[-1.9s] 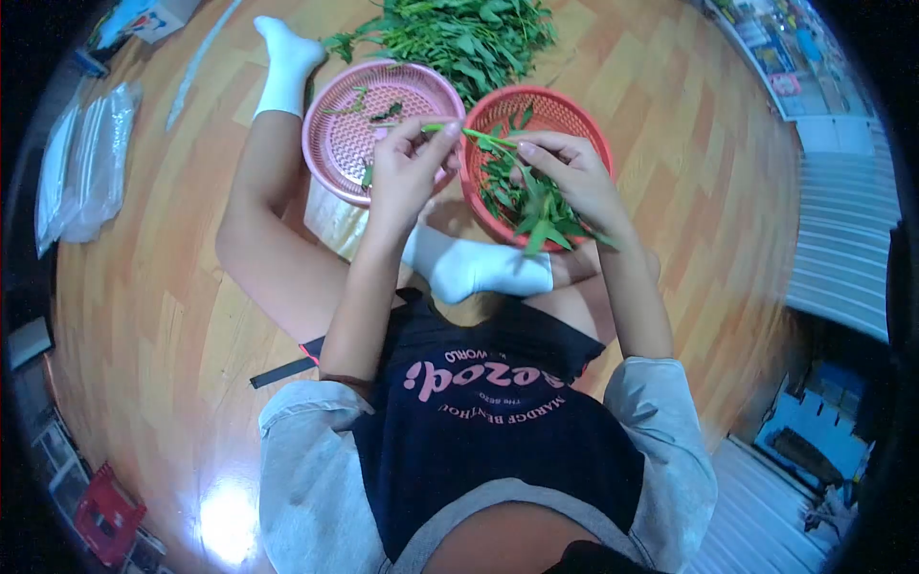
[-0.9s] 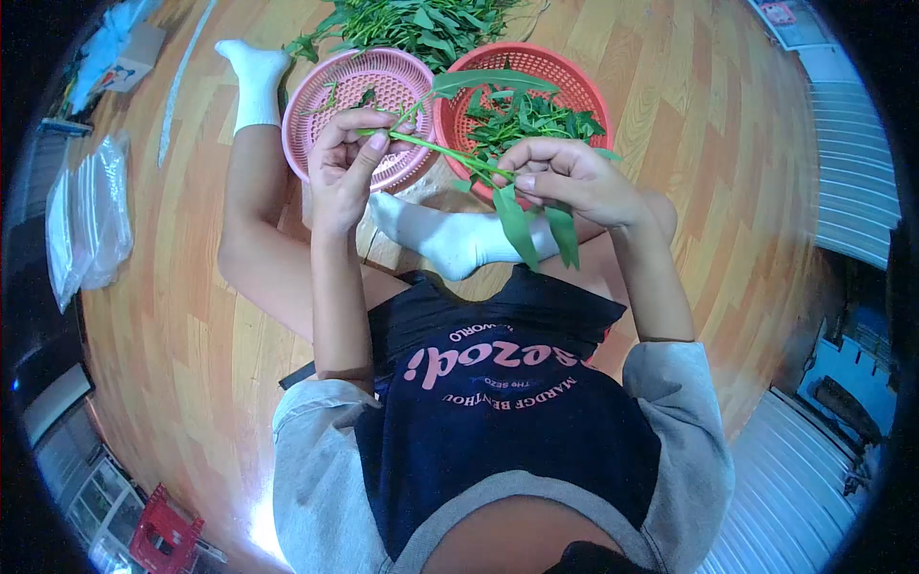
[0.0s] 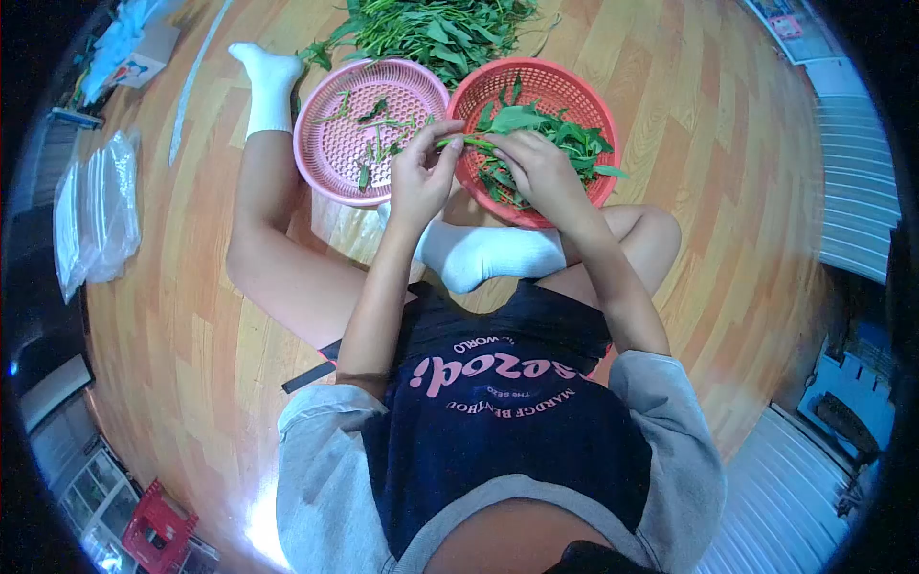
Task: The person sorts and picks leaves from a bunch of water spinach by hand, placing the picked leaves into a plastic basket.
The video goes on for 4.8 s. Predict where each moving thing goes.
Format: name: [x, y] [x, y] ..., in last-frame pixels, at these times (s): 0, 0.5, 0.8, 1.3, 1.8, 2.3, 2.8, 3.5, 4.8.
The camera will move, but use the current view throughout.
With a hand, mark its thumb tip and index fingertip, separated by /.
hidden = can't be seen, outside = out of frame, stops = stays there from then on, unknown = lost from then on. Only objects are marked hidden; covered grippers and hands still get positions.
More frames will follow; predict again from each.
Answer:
water spinach stalk with leaves: [488, 146] [496, 174] [495, 162] [494, 147] [498, 152] [497, 165] [549, 117] hidden hidden
left hand: [459, 146]/[458, 124] [473, 159]/[480, 141] [481, 160]/[488, 139] [481, 151]/[485, 142] [480, 159]/[481, 155] [491, 156]/[483, 159] [422, 139]/[411, 129] outside [373, 47]/[354, 55]
right hand: [503, 158]/[492, 138] [507, 186]/[492, 177] [516, 165]/[500, 156] [501, 160]/[504, 148] [505, 162]/[509, 150] [503, 162]/[503, 151] [540, 116]/[543, 106] [609, 119]/[603, 103] [580, 147]/[577, 135]

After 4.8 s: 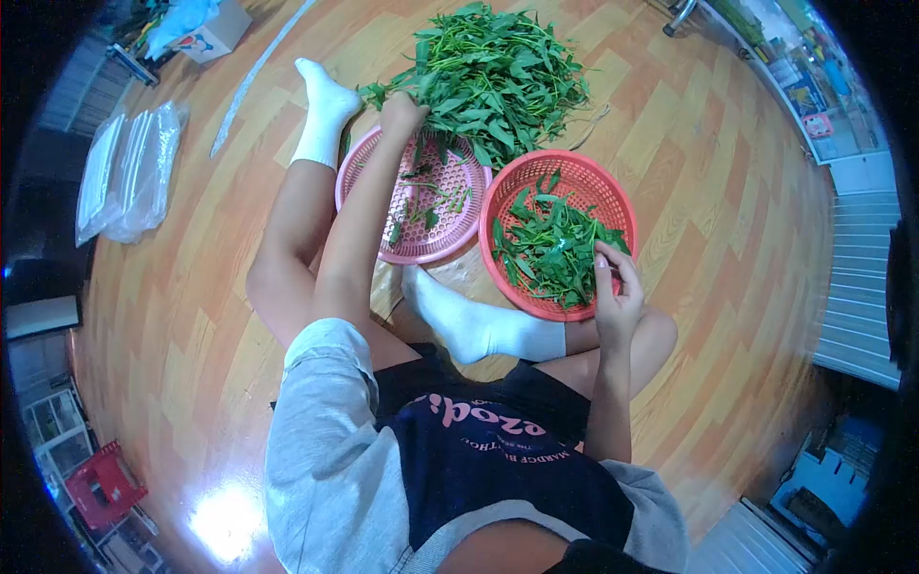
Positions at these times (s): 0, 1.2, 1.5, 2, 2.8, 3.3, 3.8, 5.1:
small water spinach sprig: [419, 126] [454, 41] [530, 119] [568, 225] hidden hidden hidden hidden
water spinach stalk with leaves: hidden hidden hidden hidden hidden [502, 99] [545, 85] [559, 256]
left hand: [432, 107]/[412, 110] [468, 40]/[418, 19] [530, 118]/[513, 61] [561, 228]/[563, 224] [501, 138]/[501, 126] [498, 108]/[506, 107] [547, 80]/[549, 81] [548, 265]/[547, 248]
right hand: [602, 258]/[601, 246] [584, 267]/[580, 257] [612, 251]/[605, 235] [572, 255]/[580, 238] [615, 252]/[620, 241] [595, 250]/[595, 241] [634, 257]/[627, 249] [577, 265]/[581, 253]

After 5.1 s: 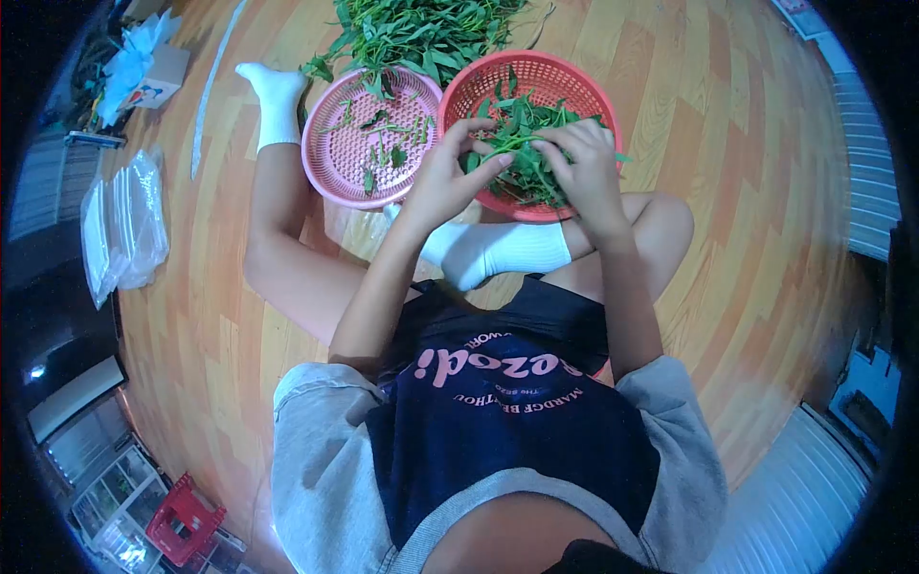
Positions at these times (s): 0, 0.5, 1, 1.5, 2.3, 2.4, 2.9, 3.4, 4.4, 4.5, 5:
water spinach stalk with leaves: [514, 145] [510, 169] [504, 165] [513, 161] [507, 170] [507, 162] hidden hidden hidden hidden hidden
leafy branched water spinach stalk: hidden hidden hidden hidden hidden hidden hidden [384, 60] [524, 116] [520, 129] [506, 145]
left hand: [501, 155]/[498, 140] [492, 174]/[490, 170] [480, 178]/[474, 178] [487, 159]/[481, 156] [493, 154]/[487, 153] [497, 145]/[491, 144] [391, 81]/[382, 84] [376, 59]/[376, 62] [488, 153]/[482, 149] [479, 124]/[479, 117] [461, 120]/[469, 131]
right hand: [538, 150]/[539, 136] [525, 175]/[526, 164] [544, 144]/[542, 113] [527, 162]/[532, 151] [511, 172]/[516, 170] [509, 158]/[517, 160] [617, 142]/[622, 129] [577, 149]/[576, 144] [547, 127]/[557, 103] [544, 137]/[547, 119] [536, 162]/[536, 134]

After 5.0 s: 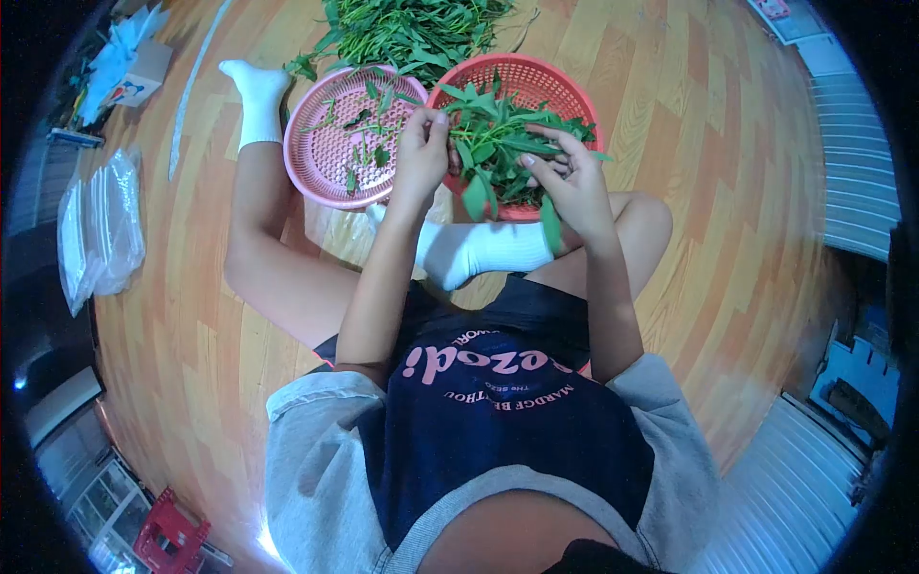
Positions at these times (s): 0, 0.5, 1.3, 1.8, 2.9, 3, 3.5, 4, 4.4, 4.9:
leafy branched water spinach stalk: [495, 143] [511, 148] [488, 150] [482, 151] [458, 139] [455, 140] [433, 123] [460, 125] [477, 131] [472, 142]
thin water spinach sprig with narrow leaves: [457, 106] [373, 117] [380, 111] stops
left hand: [451, 119]/[458, 130] [353, 104]/[362, 107] [442, 150]/[451, 140] [453, 148]/[454, 144] [432, 141]/[433, 142] [435, 141]/[436, 142] [439, 137]/[438, 135] [471, 134]/[465, 125] [414, 115]/[412, 117] [478, 137]/[479, 145]
right hand: [526, 160]/[525, 133] [544, 164]/[553, 129] [548, 168]/[561, 120] [541, 165]/[547, 159] [506, 142]/[500, 126] [499, 150]/[498, 138] [554, 126]/[557, 130] [500, 145]/[497, 129] [517, 142]/[516, 128] [497, 155]/[501, 142]

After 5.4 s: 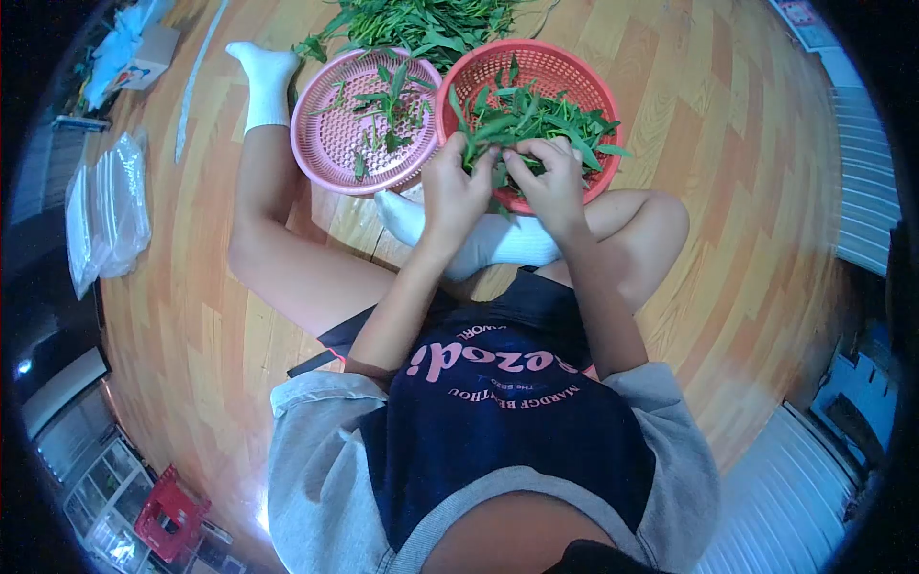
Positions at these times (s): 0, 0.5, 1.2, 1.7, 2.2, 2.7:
leafy branched water spinach stalk: [491, 146] [445, 230] [468, 150] [373, 146] [420, 152] [440, 130]
left hand: [492, 151]/[483, 146] [451, 163]/[439, 157] [487, 162]/[479, 150] [383, 143]/[381, 147] [429, 152]/[424, 148] [445, 148]/[442, 127]
right hand: [506, 159]/[513, 152] [511, 115]/[516, 106] [514, 138]/[516, 133] [554, 133]/[552, 125] [534, 101]/[538, 99] [562, 91]/[557, 83]

